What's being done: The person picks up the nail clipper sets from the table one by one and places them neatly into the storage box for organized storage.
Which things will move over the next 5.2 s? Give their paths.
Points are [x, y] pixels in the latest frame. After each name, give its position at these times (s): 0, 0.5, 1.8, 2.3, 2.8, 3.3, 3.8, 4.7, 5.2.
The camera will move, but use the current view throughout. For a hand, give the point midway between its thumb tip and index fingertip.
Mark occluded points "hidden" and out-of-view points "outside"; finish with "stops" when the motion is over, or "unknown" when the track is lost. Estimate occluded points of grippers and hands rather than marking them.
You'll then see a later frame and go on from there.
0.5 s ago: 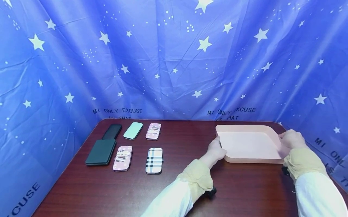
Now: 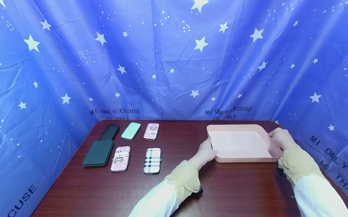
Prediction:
pink plastic tray: [243, 143] [235, 144] [217, 149] [212, 150] [206, 152] [201, 153] [199, 154] [198, 157] [197, 157]
left hand: [217, 144] [209, 145] [191, 150] [185, 151] [179, 154] [174, 156] [171, 156] [168, 158] [159, 145]

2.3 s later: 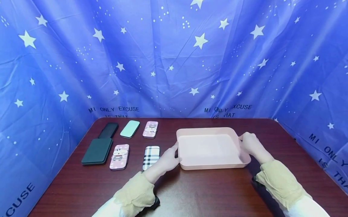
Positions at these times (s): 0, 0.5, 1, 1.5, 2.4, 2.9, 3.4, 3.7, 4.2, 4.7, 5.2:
pink plastic tray: [211, 148] [205, 150] [200, 151] [199, 152] [197, 155] [196, 155] stops
left hand: [184, 149] [178, 152] [173, 153] [170, 154] [167, 156] [158, 143] [150, 145] [153, 149] [157, 155] [157, 153] [154, 152]
right hand: [245, 142] [239, 142] [235, 143] [234, 145] [226, 140] stops

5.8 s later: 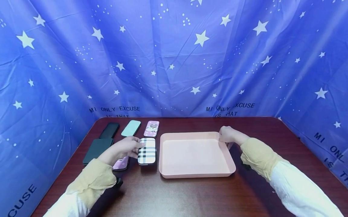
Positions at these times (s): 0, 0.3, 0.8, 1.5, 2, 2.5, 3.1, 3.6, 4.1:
plaid nail clipper case: [147, 151] [150, 148] [165, 143] [187, 137] [200, 137] [211, 147] [216, 155] stops
left hand: [149, 146] [153, 144] [167, 136] [188, 130] [201, 131] [214, 141] [219, 150] stops

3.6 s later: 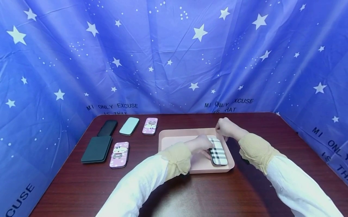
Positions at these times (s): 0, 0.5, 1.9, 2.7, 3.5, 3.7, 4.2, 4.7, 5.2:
left hand: [218, 147] [218, 149] [217, 150] [221, 137] [204, 123] [200, 125] [183, 136] [165, 141] [146, 144]

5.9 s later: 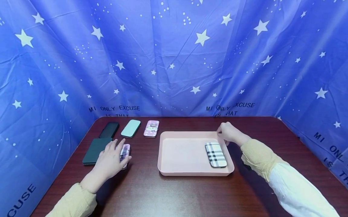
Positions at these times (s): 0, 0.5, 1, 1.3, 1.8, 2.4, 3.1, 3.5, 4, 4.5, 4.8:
left hand: [131, 148] [125, 153] [125, 156] [126, 157] [126, 154] [125, 152] [123, 150] [121, 148] [121, 148] [122, 149] [124, 148]

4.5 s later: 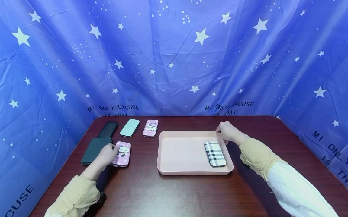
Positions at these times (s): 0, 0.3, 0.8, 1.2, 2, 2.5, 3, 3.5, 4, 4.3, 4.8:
pink cartoon nail clipper case: [122, 154] [123, 152] [129, 148] [136, 144] [155, 125] [167, 119] [180, 121] [188, 128] [192, 136] [194, 141] [194, 150]
left hand: [121, 149] [123, 148] [131, 144] [138, 139] [156, 119] [168, 114] [181, 116] [189, 125] [193, 132] [195, 138] [195, 145]

